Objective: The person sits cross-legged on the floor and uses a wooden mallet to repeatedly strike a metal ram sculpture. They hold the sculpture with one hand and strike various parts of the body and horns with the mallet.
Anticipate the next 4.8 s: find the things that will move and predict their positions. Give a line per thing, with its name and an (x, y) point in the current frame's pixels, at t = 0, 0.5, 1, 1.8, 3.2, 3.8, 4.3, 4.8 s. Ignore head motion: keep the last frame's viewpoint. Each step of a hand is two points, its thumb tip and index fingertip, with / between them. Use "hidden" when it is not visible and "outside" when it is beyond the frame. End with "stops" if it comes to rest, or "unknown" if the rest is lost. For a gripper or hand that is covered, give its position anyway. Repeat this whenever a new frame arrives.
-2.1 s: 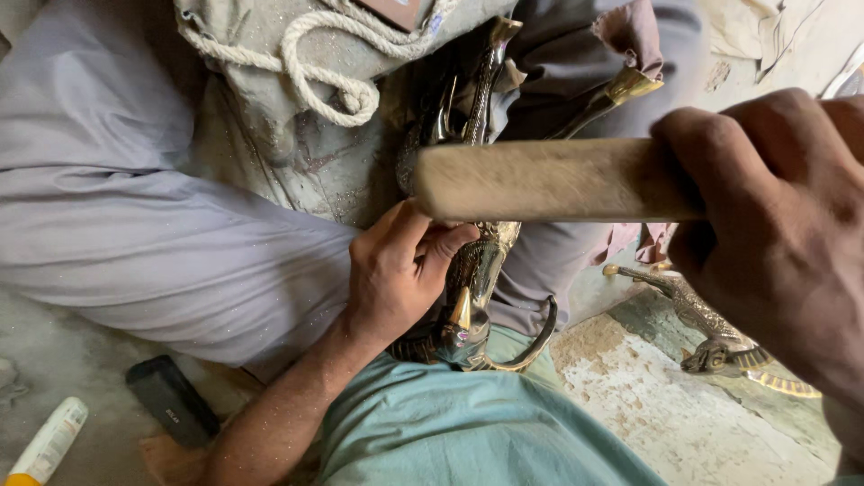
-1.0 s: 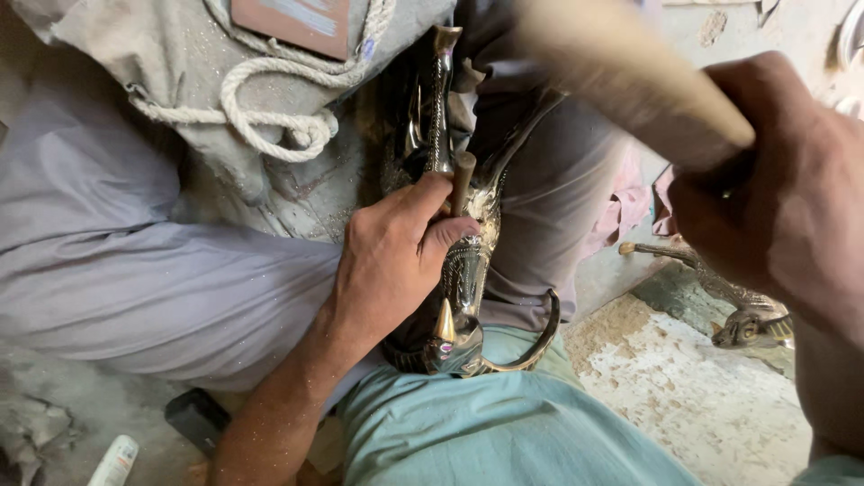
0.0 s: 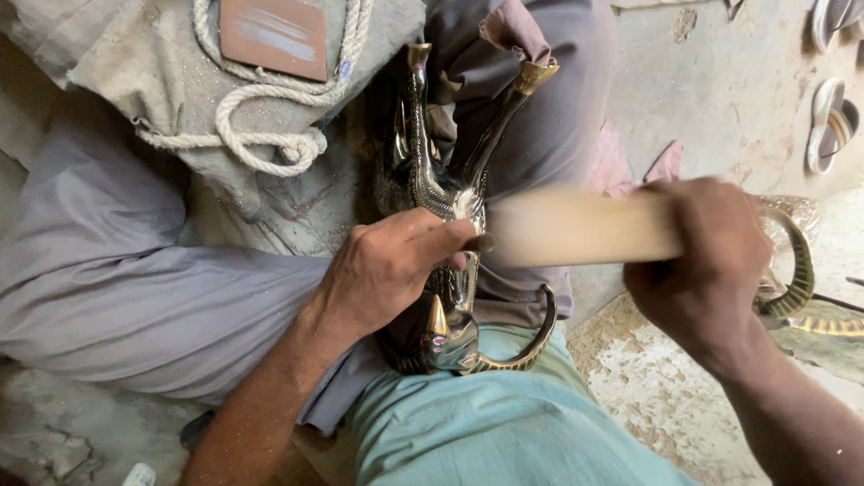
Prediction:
wooden mallet stick: (628, 227) (671, 198) (702, 86) (633, 245) (596, 65) (579, 39) (596, 115) (602, 144)
small metal chisel: (475, 244) (387, 201) (416, 188) (492, 246) (425, 128) (431, 125) (437, 138) (445, 147)
left hand: (451, 249)/(476, 224) (421, 222)/(396, 207) (452, 220)/(423, 202) (459, 236)/(492, 228) (444, 165)/(424, 123) (451, 165)/(424, 135) (449, 171)/(433, 135) (457, 171)/(444, 129)
right hand: (631, 206)/(650, 184) (661, 211)/(682, 173) (640, 142)/(689, 73) (635, 230)/(664, 220) (648, 98)/(621, 31) (656, 92)/(611, 25) (662, 142)/(618, 63) (670, 193)/(652, 103)

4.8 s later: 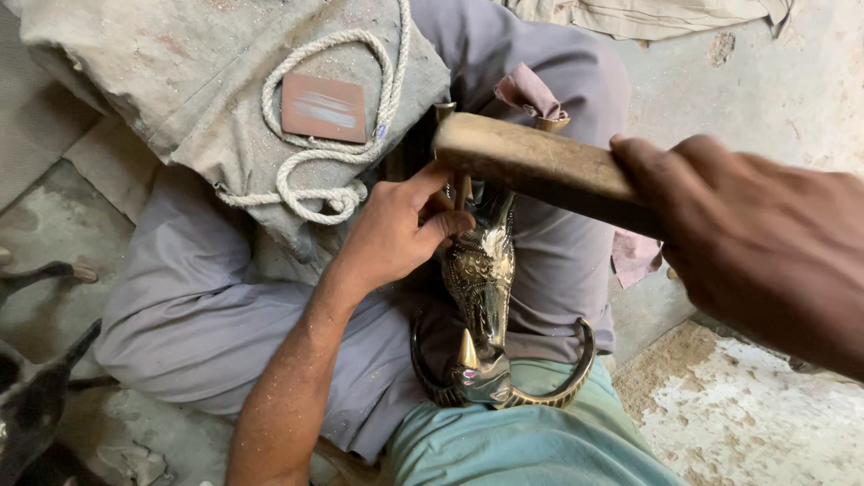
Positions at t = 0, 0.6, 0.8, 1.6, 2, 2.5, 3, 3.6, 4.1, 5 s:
wooden mallet stick: (607, 185) (642, 167) (612, 191) (674, 220) (679, 205) (646, 140) (581, 133) (622, 168) (608, 155) (652, 163)
small metal chisel: (462, 196) (468, 197) (468, 199) (503, 248) (451, 213) (449, 228) (451, 224) (449, 233) (432, 236) (467, 265)
left hand: (473, 216)/(461, 181) (477, 229)/(457, 195) (474, 225)/(461, 194) (502, 272)/(509, 235) (479, 240)/(458, 217) (480, 247)/(448, 241) (481, 246)/(447, 242) (471, 246)/(444, 248) (462, 257)/(439, 233) (484, 282)/(472, 249)
right hand: (679, 227)/(651, 147) (642, 224)/(677, 138) (651, 239)/(663, 160) (678, 238)/(688, 205) (702, 220)/(694, 163) (630, 134)/(603, 105) (640, 140)/(617, 115) (615, 156)/(605, 132) (641, 177)/(618, 119) (683, 170)/(655, 133)

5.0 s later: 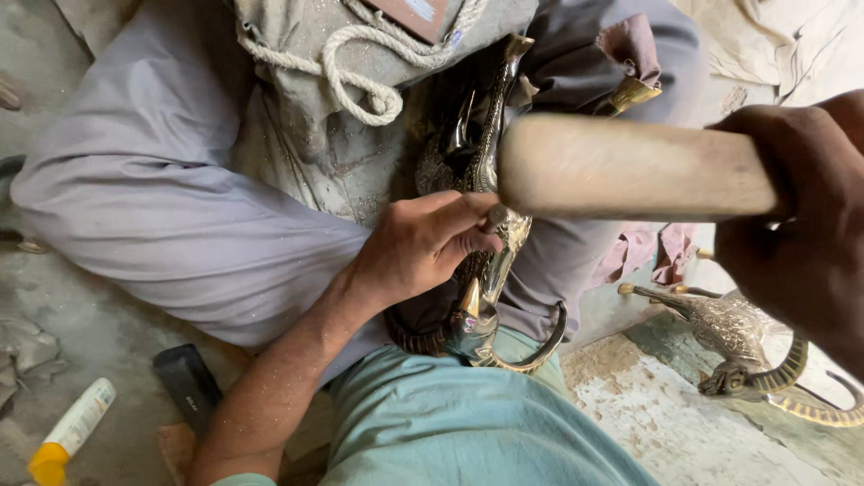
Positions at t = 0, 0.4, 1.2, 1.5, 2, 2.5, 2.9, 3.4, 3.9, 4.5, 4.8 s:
wooden mallet stick: (715, 173) (738, 162) (681, 211) (687, 226) (822, 180) (685, 164) (752, 151) (683, 206) (693, 236) (747, 200) (740, 191)
small metal chisel: (491, 221) (496, 227) hidden hidden (499, 204) (501, 205) (500, 203) (496, 211) (502, 186) (517, 193) (518, 194)
left hand: (503, 244)/(505, 205) (504, 245)/(510, 207) (498, 247)/(500, 207) (495, 239)/(497, 208) (507, 234)/(508, 192) (508, 236)/(510, 194) (505, 235)/(519, 186) (496, 233)/(511, 192) (512, 218)/(520, 179) (519, 231)/(517, 185) (517, 231)/(510, 189)
right hand: (740, 189)/(737, 142) (710, 186)/(726, 160) (693, 187)/(713, 167) (709, 221)/(718, 194) (712, 218)/(742, 172) (699, 186)/(701, 168) (687, 202)/(696, 165) (695, 213)/(700, 180) (687, 252)/(708, 213) (690, 223)/(707, 186) (682, 229)/(701, 190)

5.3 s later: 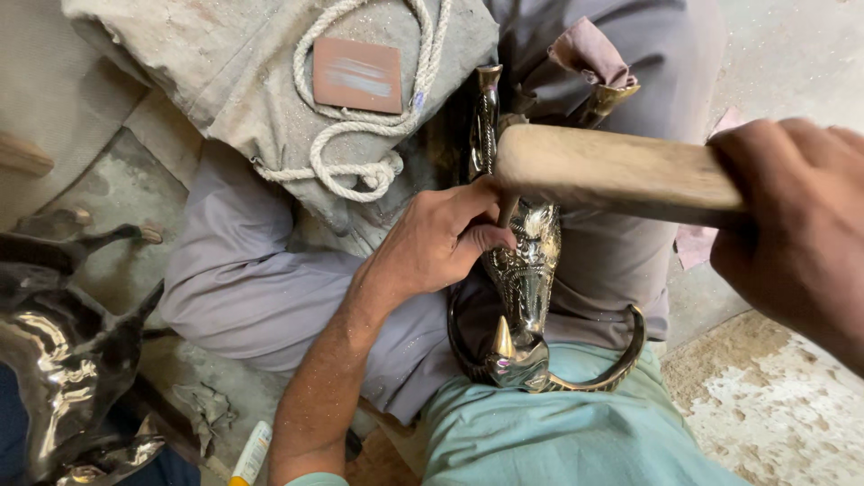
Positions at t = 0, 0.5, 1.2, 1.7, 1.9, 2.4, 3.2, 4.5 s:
wooden mallet stick: (689, 182) (741, 184) (766, 118) (670, 146) (658, 156) (655, 157) (768, 146) (695, 163)
small metal chisel: (506, 212) (479, 176) (507, 188) (510, 190) (508, 192) (512, 192) (515, 206) (517, 214)
left hand: (517, 241)/(502, 200) (508, 212)/(493, 175) (524, 226)/(503, 194) (529, 226)/(503, 199) (526, 227)/(501, 205) (524, 228)/(507, 197) (528, 240)/(515, 194) (518, 239)/(521, 203)
right hand: (726, 196)/(721, 149) (734, 221)/(733, 160) (737, 179)/(796, 86) (724, 198)/(716, 163) (726, 203)/(714, 162) (722, 196)/(708, 148) (719, 202)/(736, 126) (726, 211)/(726, 172)

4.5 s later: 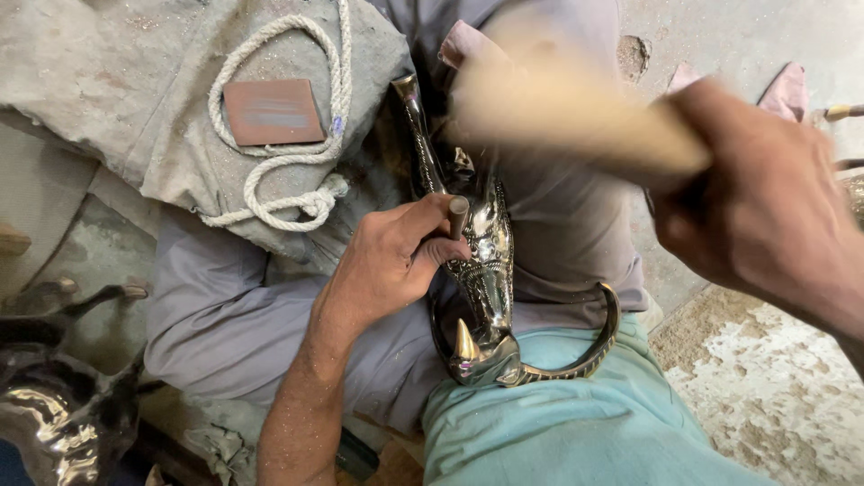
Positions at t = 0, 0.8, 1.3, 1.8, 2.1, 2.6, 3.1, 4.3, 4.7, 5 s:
wooden mallet stick: (628, 132) (621, 126) (685, 137) (644, 216) (725, 240) (623, 229) (741, 119) (575, 122) (576, 123) (590, 96)
small metal chisel: (456, 220) (420, 207) (452, 255) (455, 265) (456, 271) (457, 250) (458, 226) (387, 319) (387, 341) (398, 305)
left hand: (464, 244)/(458, 209) (456, 232)/(436, 209) (468, 260)/(460, 241) (461, 273)/(461, 257) (457, 272)/(460, 247) (448, 268)/(459, 243) (466, 253)/(454, 218) (419, 321)/(396, 313) (419, 338)/(392, 330) (437, 319)/(395, 294)
right hand: (669, 176)/(660, 136) (649, 156)/(656, 88) (660, 194)/(654, 129) (623, 206)/(637, 160) (653, 228)/(671, 177) (647, 217)/(658, 176) (651, 194)/(644, 157) (554, 189)/(562, 148) (546, 191)/(554, 140) (598, 199)/(599, 123)

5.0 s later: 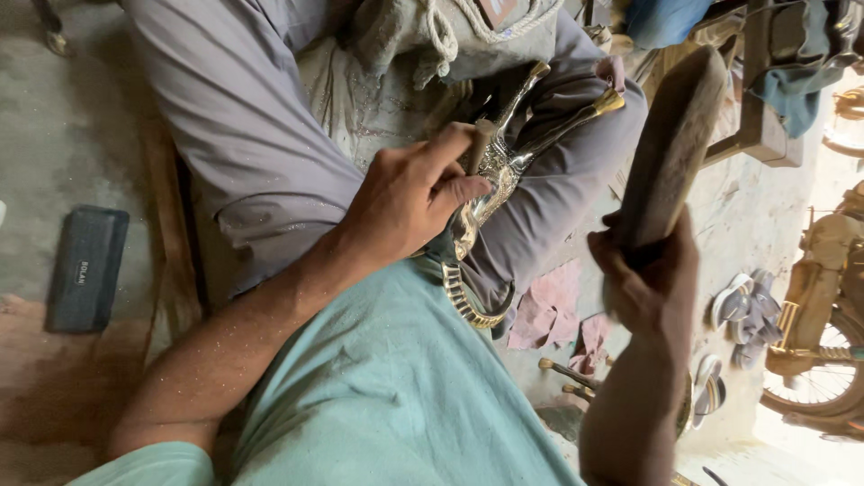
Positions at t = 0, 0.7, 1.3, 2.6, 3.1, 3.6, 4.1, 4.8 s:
wooden mallet stick: (659, 182) (693, 146) (738, 153) (711, 195) (658, 252) (640, 271) (647, 261) (637, 261)
small metal chisel: (477, 151) (492, 153) (488, 168) (481, 200) (469, 185) (455, 168) (513, 217) (515, 215)
left hand: (490, 186)/(480, 145) (495, 186)/(487, 151) (490, 192)/(500, 150) (474, 211)/(492, 178) (472, 215)/(483, 192) (470, 199)/(473, 164) (485, 234)/(528, 209) (483, 222)/(507, 205)
right hand: (597, 238)/(634, 204) (673, 173)/(714, 119) (688, 194)/(709, 142) (662, 223)/(680, 194) (660, 234)/(679, 206) (636, 282)/(662, 247) (593, 272)/(622, 250) (571, 278)/(586, 263)

